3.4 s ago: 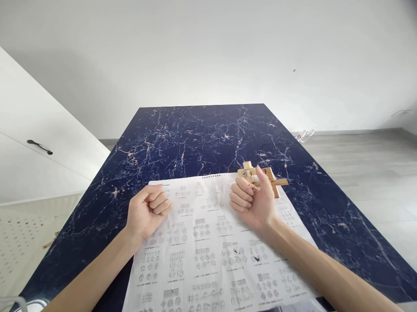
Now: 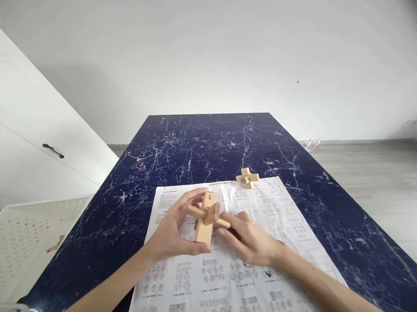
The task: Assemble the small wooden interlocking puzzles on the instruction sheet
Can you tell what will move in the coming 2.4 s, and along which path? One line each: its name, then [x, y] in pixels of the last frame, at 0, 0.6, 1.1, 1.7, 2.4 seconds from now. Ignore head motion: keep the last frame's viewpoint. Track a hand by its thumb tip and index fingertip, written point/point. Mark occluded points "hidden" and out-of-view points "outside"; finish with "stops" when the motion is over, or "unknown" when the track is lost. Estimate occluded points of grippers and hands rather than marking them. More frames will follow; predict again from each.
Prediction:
left hand: [212, 256]/[207, 192] [212, 251]/[208, 194] [206, 249]/[205, 194] [211, 253]/[205, 194] [215, 238]/[202, 193]
right hand: [217, 234]/[223, 239] [219, 224]/[228, 237] [217, 225]/[229, 238] [216, 228]/[227, 240] [219, 215]/[217, 209]

